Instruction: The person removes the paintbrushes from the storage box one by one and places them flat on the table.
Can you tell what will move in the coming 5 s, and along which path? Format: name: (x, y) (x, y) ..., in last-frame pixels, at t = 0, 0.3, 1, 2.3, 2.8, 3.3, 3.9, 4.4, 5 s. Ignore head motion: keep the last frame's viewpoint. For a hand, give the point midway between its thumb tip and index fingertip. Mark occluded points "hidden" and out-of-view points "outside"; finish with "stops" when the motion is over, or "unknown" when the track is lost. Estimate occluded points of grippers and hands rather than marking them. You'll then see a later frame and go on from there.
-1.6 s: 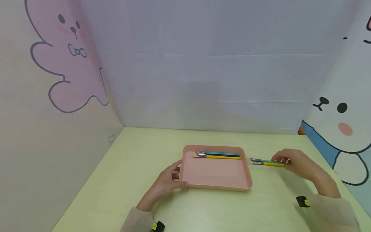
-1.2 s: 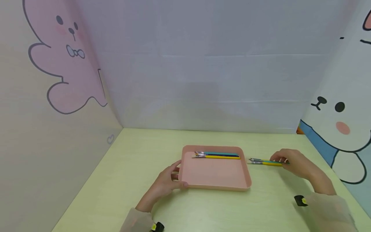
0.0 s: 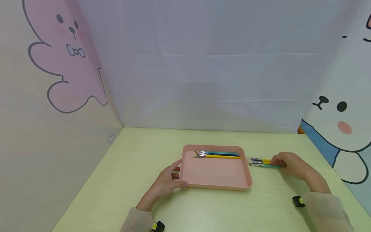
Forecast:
light green paintbrush: (272, 166) (272, 167) (272, 167) (284, 173) stops
right hand: (274, 167) (274, 168) (274, 167) (256, 157) (234, 151) (220, 151) (216, 157) (216, 160) (216, 162)

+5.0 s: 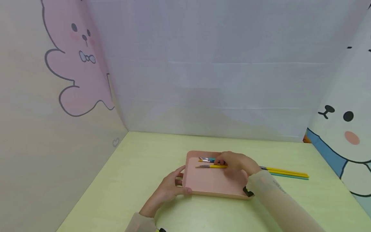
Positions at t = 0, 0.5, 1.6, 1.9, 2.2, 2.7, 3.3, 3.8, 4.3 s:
yellow paintbrush: (220, 166) (221, 168) (226, 159) (235, 159) (246, 162) (263, 167) (277, 168) (279, 171) (280, 173)
right hand: (220, 169) (221, 167) (234, 160) (241, 161) (250, 163) (265, 169) (280, 169) (283, 172) (284, 176)

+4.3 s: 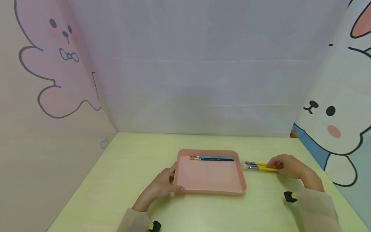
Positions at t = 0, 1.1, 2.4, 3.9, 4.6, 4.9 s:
right hand: (273, 171) (274, 170) (244, 157) (213, 158) (214, 162) (213, 164)

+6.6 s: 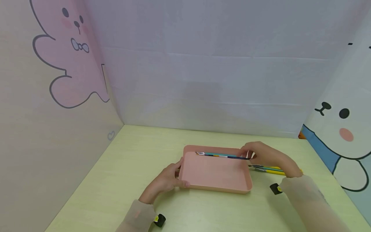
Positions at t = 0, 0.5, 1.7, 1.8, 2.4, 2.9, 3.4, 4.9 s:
dark blue paintbrush: (234, 158) (260, 165) (277, 175) (277, 175) (277, 174) (281, 177) stops
right hand: (241, 159) (265, 167) (282, 178) (282, 177) (282, 177) (269, 166) (243, 156) (215, 162)

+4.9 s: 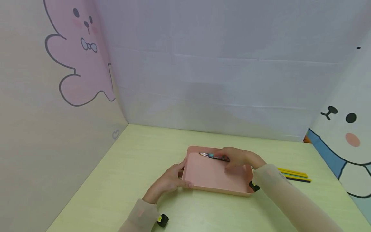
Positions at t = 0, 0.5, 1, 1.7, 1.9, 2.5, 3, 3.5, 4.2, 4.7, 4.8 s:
thin black paintbrush: (221, 159) (221, 163) (222, 166) (222, 164) (225, 163) (245, 161) (270, 165) (279, 172) (278, 178) stops
right hand: (219, 163) (219, 164) (221, 165) (223, 164) (227, 162) (246, 162) (270, 168) (281, 176) (279, 180) stops

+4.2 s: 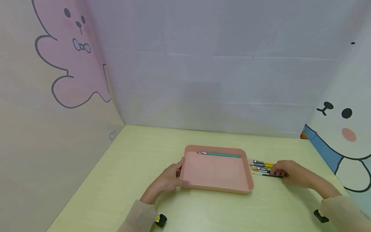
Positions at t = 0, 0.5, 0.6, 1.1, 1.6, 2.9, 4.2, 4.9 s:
thin black paintbrush: (274, 176) (273, 174) (273, 174) (284, 177) stops
teal paintbrush: (219, 155) (219, 155) (219, 155) (219, 155) (219, 155) (217, 156) (219, 163) (218, 166)
right hand: (276, 177) (276, 176) (275, 175) (261, 163) (234, 155) (221, 161) (226, 165) (227, 167)

